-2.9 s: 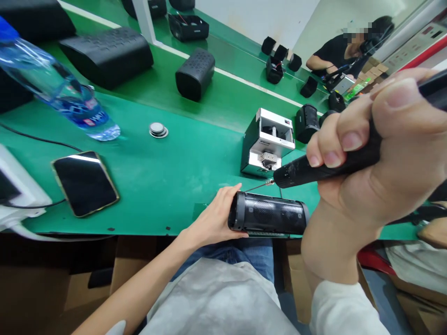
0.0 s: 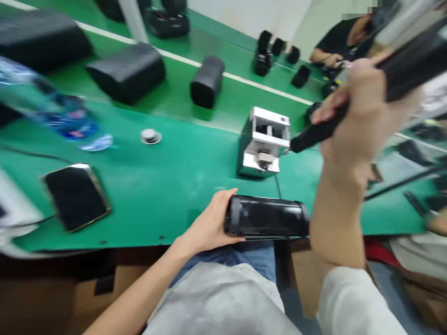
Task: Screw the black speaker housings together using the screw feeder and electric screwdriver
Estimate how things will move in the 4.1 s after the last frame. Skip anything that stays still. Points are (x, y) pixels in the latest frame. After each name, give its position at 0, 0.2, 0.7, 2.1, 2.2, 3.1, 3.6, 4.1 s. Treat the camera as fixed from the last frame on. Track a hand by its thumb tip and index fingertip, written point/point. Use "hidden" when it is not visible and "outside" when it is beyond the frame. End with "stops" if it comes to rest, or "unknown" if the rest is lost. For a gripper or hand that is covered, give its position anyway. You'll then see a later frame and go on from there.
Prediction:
black electric screwdriver: (370, 95) (413, 73) (397, 134) (364, 153) (386, 154) (426, 103) outside outside
right hand: (366, 75)/(389, 80) (333, 63)/(349, 83) (411, 65)/(430, 91) (303, 156)/(323, 155) (341, 142)/(366, 133) (381, 70)/(391, 95) outside (427, 136)/outside

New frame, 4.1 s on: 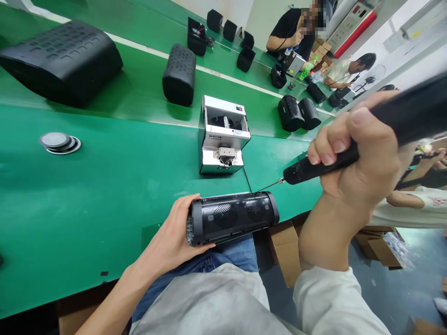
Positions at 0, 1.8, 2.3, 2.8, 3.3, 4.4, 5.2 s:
black electric screwdriver: (370, 135) (346, 159) hidden (330, 54) outside (372, 161) hidden
right hand: (350, 118)/(368, 115) (309, 147)/(308, 159) unknown

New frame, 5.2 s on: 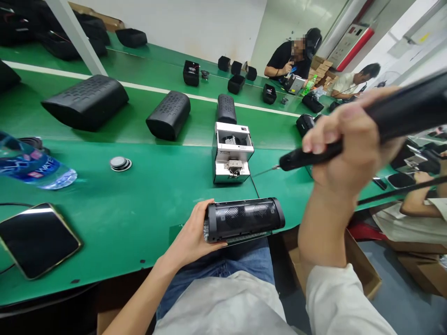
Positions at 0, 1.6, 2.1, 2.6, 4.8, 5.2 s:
black electric screwdriver: (370, 130) hidden hidden (280, 231) hidden (317, 233)
left hand: (222, 238)/(215, 202) (230, 246)/(214, 198) (232, 248)/(219, 199) (225, 242)/(215, 198) stops

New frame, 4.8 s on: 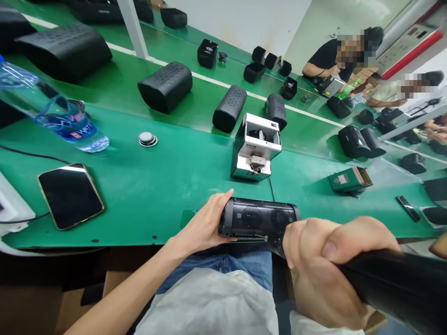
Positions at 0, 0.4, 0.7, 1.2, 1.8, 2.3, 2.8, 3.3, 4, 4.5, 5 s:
black electric screwdriver: hidden (405, 271) outside (374, 90) (358, 99) (378, 98) (399, 95) (411, 99) (376, 113) outside (411, 281)

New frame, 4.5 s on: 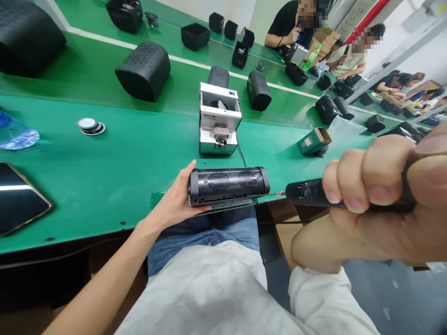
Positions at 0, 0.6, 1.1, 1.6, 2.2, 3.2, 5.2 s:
black electric screwdriver: (370, 191) (309, 178) hidden hidden (272, 15) (360, 165) (277, 178)
black speaker housing: (229, 185) (231, 190) (232, 191) (231, 188) (230, 188) (227, 187) (140, 59)
left hand: (208, 205)/(195, 162) (207, 208)/(197, 163) (206, 206)/(198, 165) (206, 206)/(197, 163) (207, 206)/(197, 162) (207, 204)/(197, 164) (152, 82)/(111, 59)

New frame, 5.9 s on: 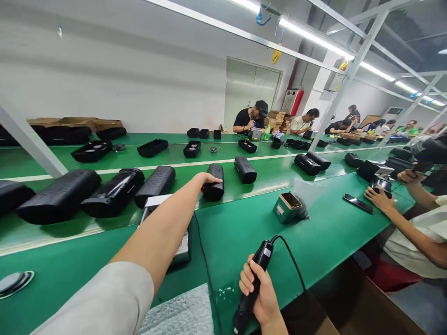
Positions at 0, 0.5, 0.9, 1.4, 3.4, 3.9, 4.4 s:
black electric screwdriver: (253, 284) (257, 290) outside (168, 293) hidden hidden outside
black speaker housing: (214, 181) (204, 223) (187, 295) (182, 332) (194, 333) hidden hidden
right hand: (253, 260)/(251, 262) (257, 256)/(255, 267) outside/(324, 311) (152, 249)/(157, 252) unknown

